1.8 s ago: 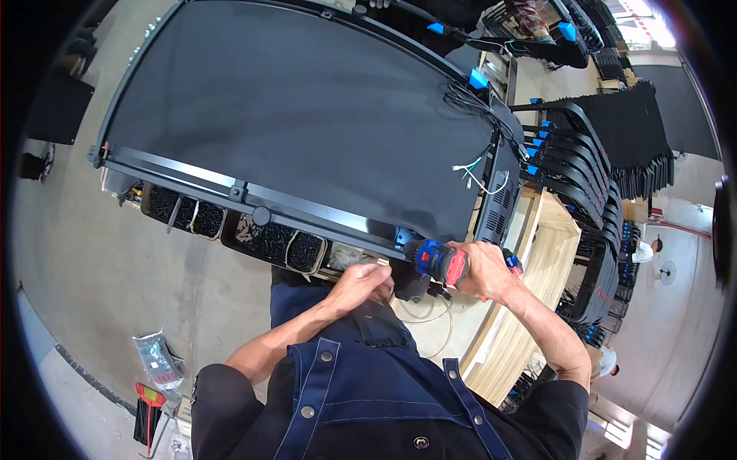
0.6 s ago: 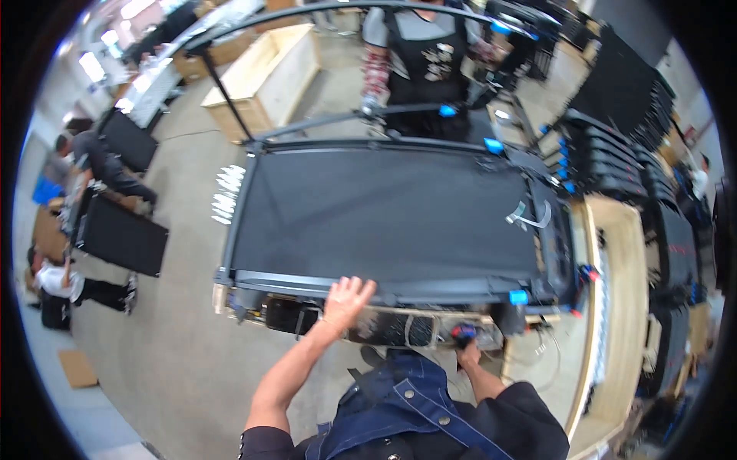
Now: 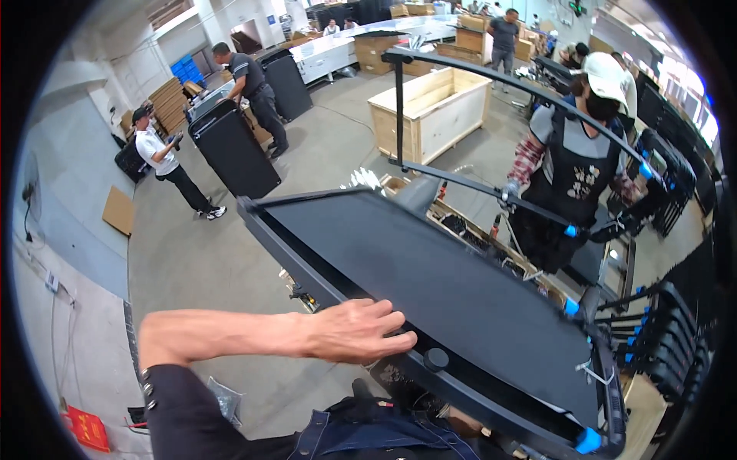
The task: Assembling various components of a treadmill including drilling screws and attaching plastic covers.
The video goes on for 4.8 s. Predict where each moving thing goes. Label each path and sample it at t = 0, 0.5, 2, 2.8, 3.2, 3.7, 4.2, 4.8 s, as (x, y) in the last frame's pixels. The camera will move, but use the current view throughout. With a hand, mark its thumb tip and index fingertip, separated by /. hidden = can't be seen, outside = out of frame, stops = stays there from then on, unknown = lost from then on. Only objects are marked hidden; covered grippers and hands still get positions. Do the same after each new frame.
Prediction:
assembled black treadmill base: (438, 299) (235, 252) (225, 161) (219, 138) (215, 136) (235, 163) stops
left hand: (386, 348)/(411, 337) (171, 271)/(175, 247) (201, 188)/(206, 186) (198, 170)/(204, 170) (196, 169)/(199, 170) (223, 194)/(226, 196) (231, 210)/(232, 215) (260, 276)/(262, 280)
right hand: (441, 362)/(436, 364) (410, 286)/(385, 281) (254, 140)/(257, 147) (254, 121)/(251, 129) (258, 124)/(261, 130) (242, 220)/(239, 224) (211, 280)/(212, 285) (226, 328)/(227, 328)

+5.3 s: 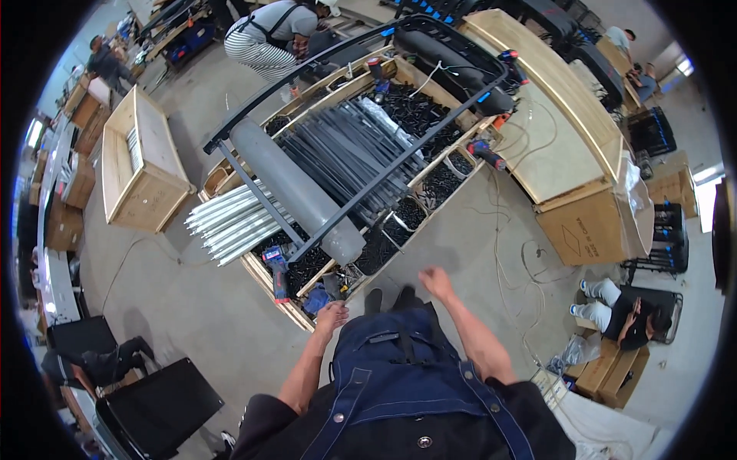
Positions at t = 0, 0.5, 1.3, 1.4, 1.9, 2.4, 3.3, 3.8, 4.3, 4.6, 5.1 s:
black metal crossbar: hidden (376, 201) (401, 191) (421, 192) (502, 183) (500, 84) (396, 89) (365, 91) (362, 99) (372, 110) (388, 126)
treadmill deck board with belt: hidden hidden outside outside outside outside outside outside (432, 38) (441, 43) (425, 45)
left hand: (339, 305)/(343, 304) (396, 377)/(401, 378) (412, 341)/(404, 337) (418, 338)/(411, 332) (400, 272)/(401, 273) (420, 139)/(409, 135) (400, 139)/(396, 156) (376, 165)/(365, 176) (309, 73)/(312, 82) (318, 102)/(322, 106) (363, 129)/(362, 133)
right hand: (420, 274)/(424, 275) (379, 217)/(381, 202) (411, 203)/(412, 197) (439, 212)/(439, 205) (534, 234)/(531, 240) (538, 165)/(531, 166) (415, 114)/(403, 105) (372, 111)/(366, 104) (370, 118)/(362, 110) (373, 121)/(366, 115) (377, 128)/(373, 120)

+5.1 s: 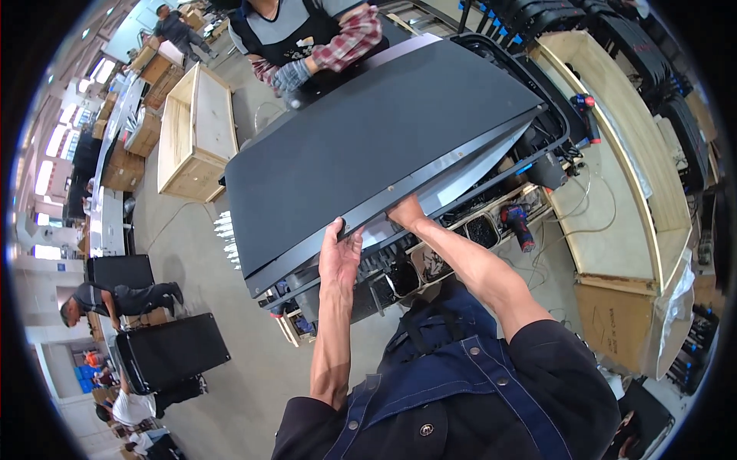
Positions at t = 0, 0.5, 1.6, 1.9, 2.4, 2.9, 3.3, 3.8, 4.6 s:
black metal crossbar: (382, 204) (395, 228) hidden hidden hidden hidden hidden hidden hidden
treadmill deck board with belt: (380, 155) (361, 152) (348, 182) (362, 170) (360, 166) (398, 154) (382, 157) (391, 152) (394, 173)
left hand: (338, 219)/(341, 219) (323, 248)/(335, 238) (317, 292)/(333, 283) (324, 275)/(329, 258) (314, 279)/(324, 262) (306, 276)/(320, 260) (303, 277)/(312, 266) (314, 268)/(321, 261) (319, 276)/(331, 269)
right hand: (381, 195)/(380, 184) (535, 116)/(532, 120) (529, 160)/(527, 138) (529, 153)/(523, 130) (544, 164)/(535, 139) (558, 187)/(561, 178) (583, 168)/(583, 167) (589, 174)/(585, 174) (566, 183)/(564, 180)

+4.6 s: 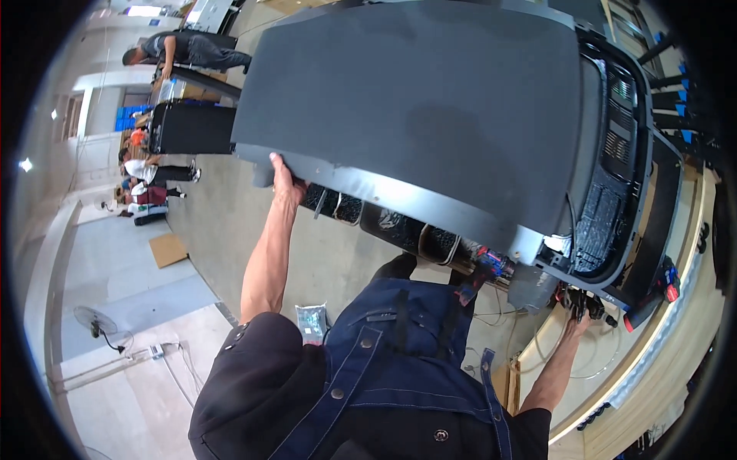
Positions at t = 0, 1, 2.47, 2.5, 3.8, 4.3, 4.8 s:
treadmill deck board with belt: (409, 115) (374, 91) (374, 91) (374, 91) (393, 85) (406, 93) (411, 90)
black and silver pneumatic screwdriver: (591, 306) outside (344, 204) (337, 202) (253, 139) (263, 155) (260, 165)
small silver wrench: hidden hidden (314, 202) (314, 202) (314, 202) (324, 196) (334, 189)
left hand: (273, 155)/(297, 154) (333, 191)/(333, 186) (316, 211)/(319, 203) (316, 206)/(323, 199) (281, 156)/(304, 157) (285, 159)/(308, 158) (336, 200)/(330, 187)
right hand: (581, 301)/(583, 297) outside (341, 185)/(373, 157) (333, 183)/(365, 153) (271, 159)/(267, 134) (278, 168)/(285, 126) (343, 217)/(347, 214)

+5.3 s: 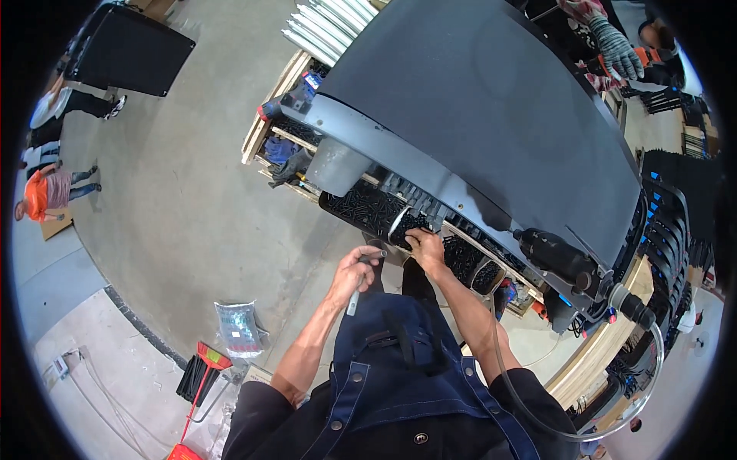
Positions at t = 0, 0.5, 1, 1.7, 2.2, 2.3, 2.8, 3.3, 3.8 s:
black and silver pneumatic screwdriver: (567, 264) (567, 264) (567, 264) (567, 264) (585, 253) (583, 262) (582, 254) (570, 241) (561, 232)
small silver wrench: (356, 294) (416, 325) (426, 324) (438, 323) (476, 265) (475, 261) (471, 258) (466, 252) (390, 219)
left hand: (367, 269)/(377, 252) (426, 279)/(427, 275) (488, 307)/(490, 301) (459, 272)/(455, 269) (495, 214)/(495, 223) (496, 213)/(494, 221) (493, 220)/(488, 221) (484, 218)/(486, 216) (386, 212)/(383, 203)
right hand: (406, 239)/(409, 235) (444, 284)/(442, 276) (502, 301)/(508, 299) (504, 290)/(507, 275) (554, 271)/(574, 216) (553, 281)/(577, 211) (543, 262)/(563, 237) (537, 263)/(561, 190) (528, 219)/(557, 202)

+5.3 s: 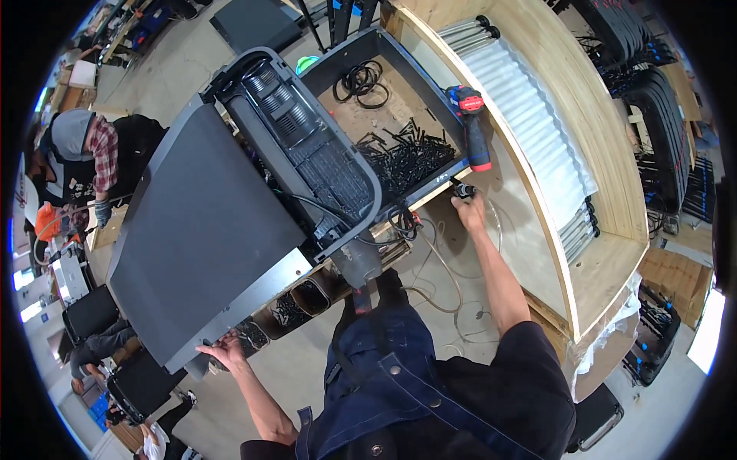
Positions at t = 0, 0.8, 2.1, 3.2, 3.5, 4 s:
orange pneumatic screwdriver: (405, 221) (420, 218) (349, 394) (267, 382) (301, 356) (272, 342)
small black screw: hidden hidden hidden (274, 355) (293, 335) (309, 269)
left hand: (195, 346)/(209, 330) (278, 331)/(284, 329) (281, 313)/(284, 304) (269, 360)/(275, 352) (288, 339)/(290, 333) (300, 268)/(312, 272)
right hand: (455, 201)/(462, 191) (410, 223)/(416, 212) (372, 386)/(368, 358) (267, 367)/(270, 336) (303, 337)/(313, 299) (270, 321)/(267, 282)

